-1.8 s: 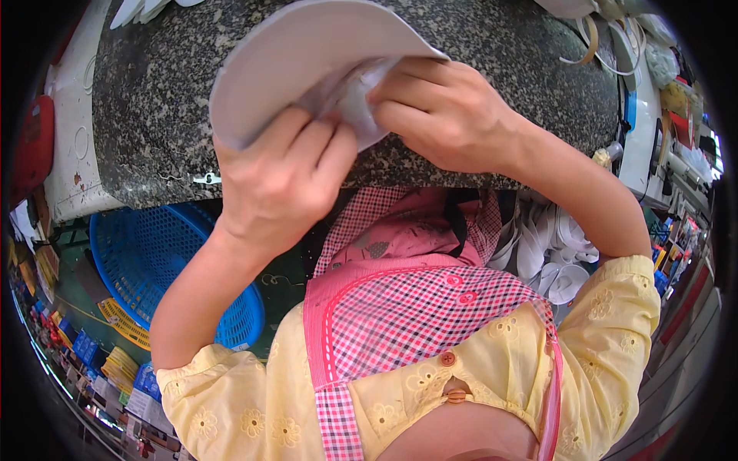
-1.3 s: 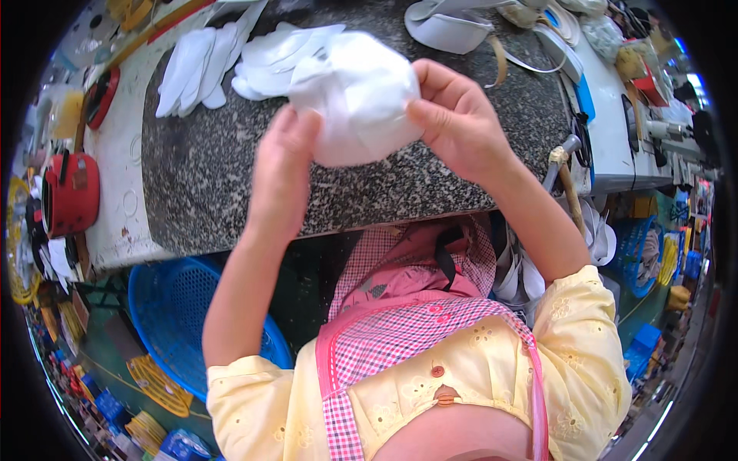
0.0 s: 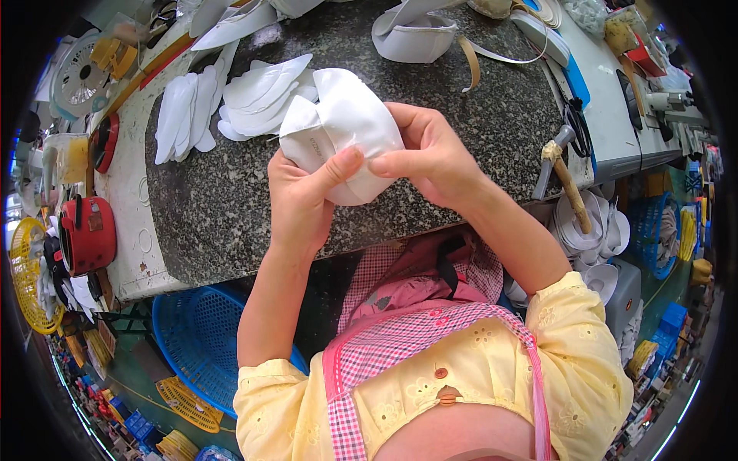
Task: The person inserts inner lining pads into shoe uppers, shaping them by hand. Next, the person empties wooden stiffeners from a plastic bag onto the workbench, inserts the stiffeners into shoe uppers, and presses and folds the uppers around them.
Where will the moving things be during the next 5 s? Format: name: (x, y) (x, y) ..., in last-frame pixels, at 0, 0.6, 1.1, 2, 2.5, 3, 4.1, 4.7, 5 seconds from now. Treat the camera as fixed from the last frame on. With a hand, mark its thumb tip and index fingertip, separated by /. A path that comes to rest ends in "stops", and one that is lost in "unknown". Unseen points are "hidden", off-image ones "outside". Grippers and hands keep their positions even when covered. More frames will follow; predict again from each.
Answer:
white shoe upper with rhinestones: (341, 134) (345, 134) (336, 139) (337, 142) (344, 125) (348, 127) (358, 127) (370, 138) (365, 129)
right hand: (375, 158)/(352, 125) (377, 152)/(359, 135) (367, 154)/(350, 134) (390, 166)/(391, 161) (383, 146)/(377, 131) (387, 134)/(393, 139) (379, 153)/(376, 127) (412, 157)/(390, 126) (426, 168)/(407, 132)

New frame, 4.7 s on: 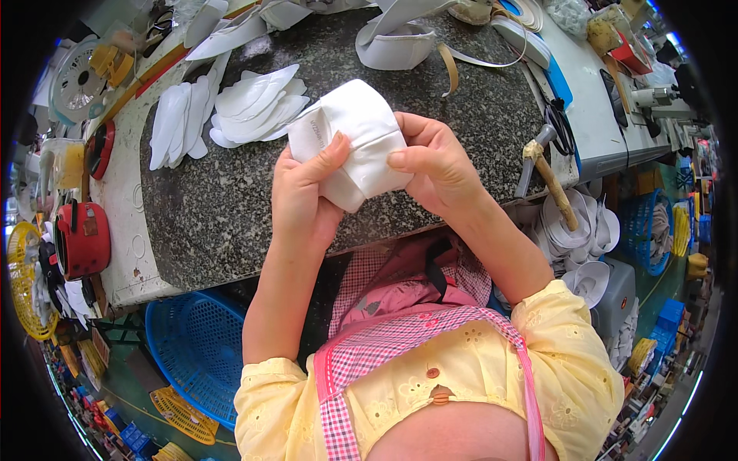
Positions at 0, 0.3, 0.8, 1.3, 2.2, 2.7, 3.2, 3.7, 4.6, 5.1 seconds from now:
white shoe upper with rhinestones: (351, 142) (344, 132) (359, 145) (353, 141) (360, 138) (366, 126) (350, 137) (297, 134) (327, 167) (327, 167)
white plastic bag of stiffeners: hidden hidden hidden hidden hidden hidden hidden outside outside (643, 46)
left hand: (345, 137)/(340, 115) (377, 160)/(349, 113) (360, 169)/(355, 119) (356, 150)/(352, 120) (362, 174)/(357, 159) (370, 174)/(366, 165) (349, 184)/(347, 173) (250, 156)/(253, 141) outside/(212, 3) (600, 61)/(606, 46)
right hand: (390, 157)/(369, 129) (403, 166)/(385, 135) (416, 163)/(397, 136) (392, 163)/(369, 146) (371, 185)/(370, 178) (382, 194)/(404, 174) (376, 193)/(387, 171) (547, 34)/(551, 28) unknown

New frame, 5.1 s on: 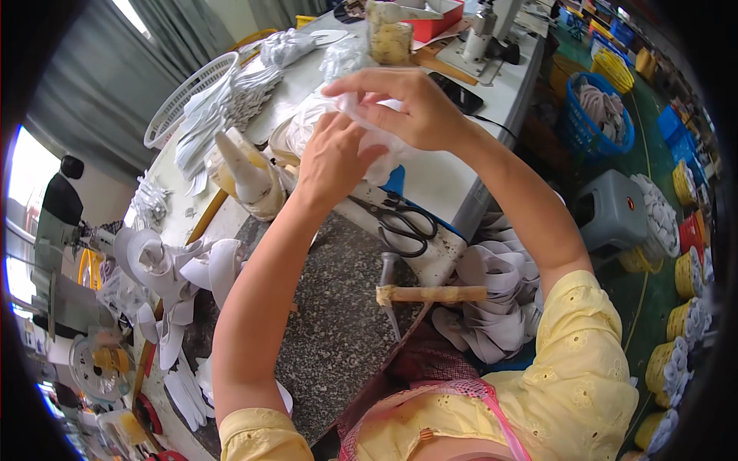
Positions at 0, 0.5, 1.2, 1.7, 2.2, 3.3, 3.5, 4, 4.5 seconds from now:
white plastic bag of stiffeners: (334, 129) (385, 122) (405, 133) (401, 148) (404, 155) (387, 150) (377, 140) (375, 156) (366, 207)
left hand: (370, 142)/(362, 116) (353, 120)/(354, 101) (342, 181)/(350, 156) (309, 189)/(323, 183) (370, 242)/(372, 216) (377, 219)/(372, 192) (328, 177)/(305, 185) (330, 215)/(329, 201) (319, 314)/(315, 301)
right hand: (371, 89)/(347, 80) (397, 123)/(395, 110) (456, 156)/(449, 140) (412, 205)/(410, 184) (416, 193)/(420, 172) (405, 164)/(416, 132) (410, 149)/(412, 96) (423, 155)/(418, 116) (387, 164)/(382, 150)

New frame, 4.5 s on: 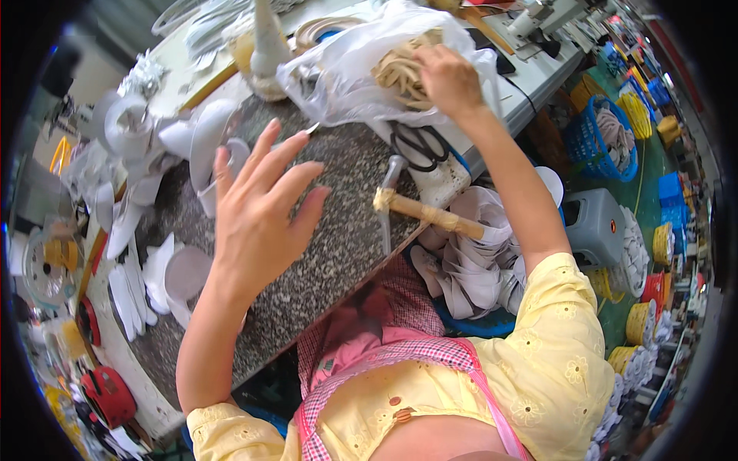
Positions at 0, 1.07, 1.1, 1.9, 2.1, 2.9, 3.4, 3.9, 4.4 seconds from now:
white shoe upper with rhinestones: (190, 286) (190, 286) (190, 286) (190, 286) (190, 286) (190, 286) (194, 295) (236, 321) (239, 332)
handful of tan wooden stiffeners: (413, 62) (324, 122) (315, 127) (325, 150) (315, 167) (316, 181) stops
single curved tan wooden stiffener: hidden hidden hidden hidden hidden (350, 213) (317, 262) (251, 324) (250, 335)
left hand: (309, 191)/(310, 173) (321, 266)/(322, 254) (316, 269)/(317, 258) outside outside (166, 318)/(157, 305) (204, 321)/(206, 310) (243, 341)/(247, 331) (253, 353)/(249, 336)
right hand: (414, 73)/(415, 58) (338, 124)/(338, 106) (333, 138)/(331, 119) (360, 125)/(347, 115) (343, 144)/(331, 136) (337, 188)/(336, 175) (340, 253)/(329, 239) (255, 304)/(246, 309) (253, 311)/(241, 313)

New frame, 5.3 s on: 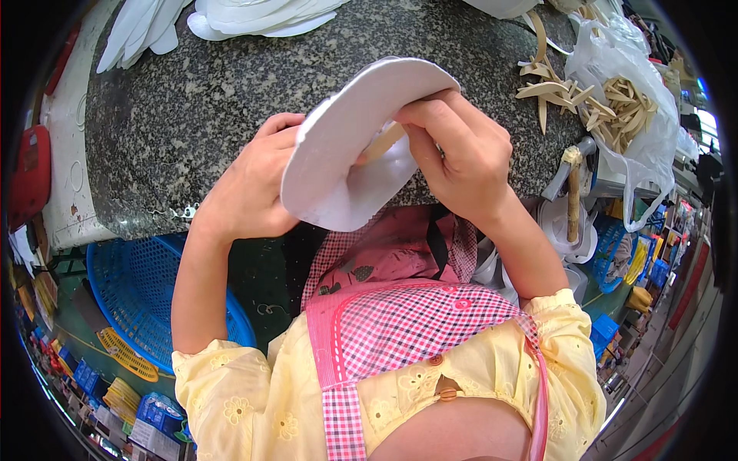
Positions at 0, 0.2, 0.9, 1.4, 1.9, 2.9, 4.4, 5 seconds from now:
white shoe upper with rhinestones: (360, 141) (362, 134) (389, 127) (442, 90) (452, 97) (406, 105) (564, 151) (536, 158)
single curved tan wooden stiffener: (383, 142) (378, 136) (379, 138) (387, 117) (391, 111) hidden hidden hidden
left hand: (321, 191)/(349, 160) (326, 195)/(360, 161) (337, 183)/(359, 151) (343, 157)/(356, 139) (344, 161)/(363, 140) (373, 163)/(372, 148) (486, 174)/(490, 132) (494, 137)/(479, 104)
right hand: (415, 124)/(406, 115) (413, 125)/(406, 111) (405, 119)/(407, 106) (406, 103)/(411, 90) (413, 138)/(418, 123) (436, 117)/(421, 93) (539, 135)/(525, 106) (531, 144)/(492, 93)

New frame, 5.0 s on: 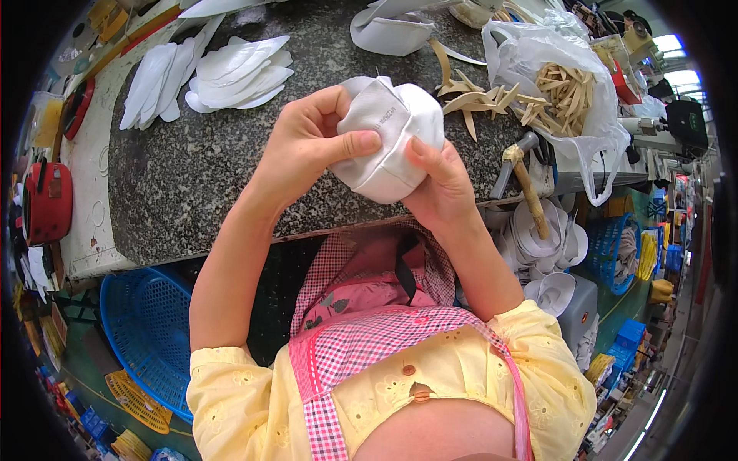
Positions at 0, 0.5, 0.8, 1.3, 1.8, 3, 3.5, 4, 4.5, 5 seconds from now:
white shoe upper with rhinestones: (387, 138) (389, 123) (412, 119) (418, 128) (411, 128) (396, 134) (397, 146) (398, 140) (397, 143) (368, 144)
left hand: (380, 142)/(372, 124) (391, 163)/(371, 121) (390, 172)/(379, 142) (393, 159)/(385, 148) (388, 171)/(383, 137) (360, 194)/(370, 169) (363, 192)/(359, 181) (358, 189)/(356, 177) (366, 199)/(362, 180) (365, 197)/(367, 173)
right hand: (416, 139)/(389, 114) (418, 133)/(398, 109) (417, 139)/(413, 115) (409, 137)/(423, 116) (419, 135)/(419, 108) (405, 149)/(404, 130) (403, 161)/(395, 134) (397, 166)/(396, 132) (390, 173)/(394, 150) (410, 152)/(397, 132)

